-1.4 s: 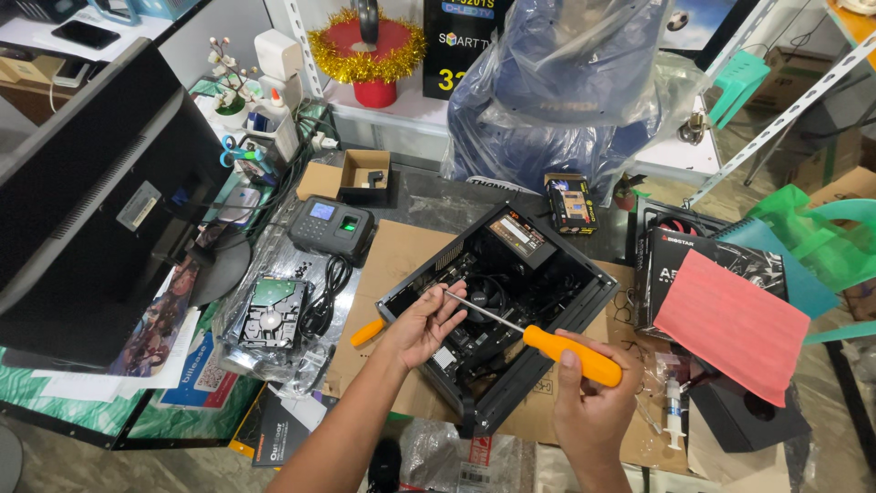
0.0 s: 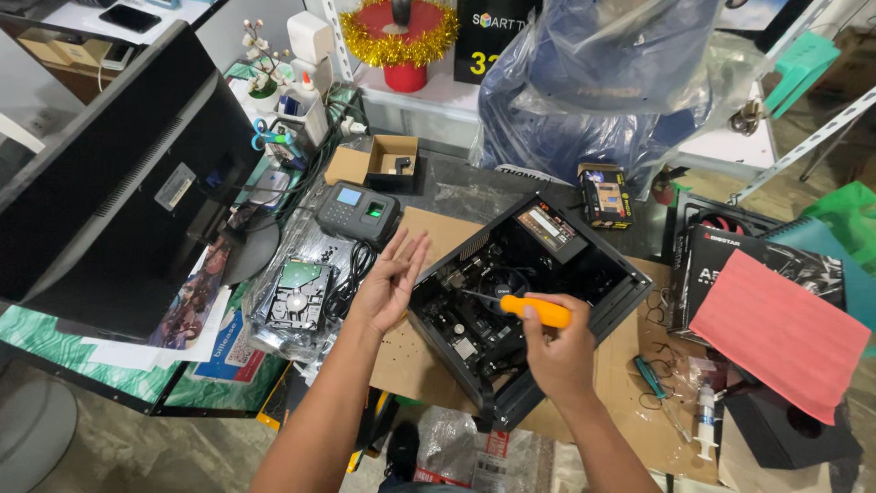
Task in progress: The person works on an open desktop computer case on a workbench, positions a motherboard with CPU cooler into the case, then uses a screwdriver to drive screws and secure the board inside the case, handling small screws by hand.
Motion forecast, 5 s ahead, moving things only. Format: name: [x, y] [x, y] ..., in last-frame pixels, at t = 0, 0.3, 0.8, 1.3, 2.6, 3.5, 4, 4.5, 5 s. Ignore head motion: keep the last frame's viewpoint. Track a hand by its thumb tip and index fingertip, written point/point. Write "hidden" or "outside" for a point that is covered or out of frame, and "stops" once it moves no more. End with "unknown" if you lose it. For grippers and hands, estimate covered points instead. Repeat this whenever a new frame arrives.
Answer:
large orange-handled screwdriver: [523, 308] [492, 303] [459, 297] [437, 298] [422, 277] [421, 283] [424, 281] [430, 277] [502, 300]
left hand: [401, 267]/[405, 236] [383, 257]/[395, 267] [407, 284]/[409, 278] [418, 317]/[420, 295] [435, 292]/[427, 284] [431, 295]/[428, 285] [440, 292]/[426, 289] [417, 289]/[415, 279] [411, 311]/[421, 287]
right hand: [527, 309]/[549, 296] [485, 305]/[500, 288] [448, 301]/[464, 283] [421, 310]/[445, 290] [418, 274]/[438, 256] [416, 292]/[418, 280] [423, 297]/[422, 270] [425, 281]/[439, 263] [516, 306]/[538, 282]

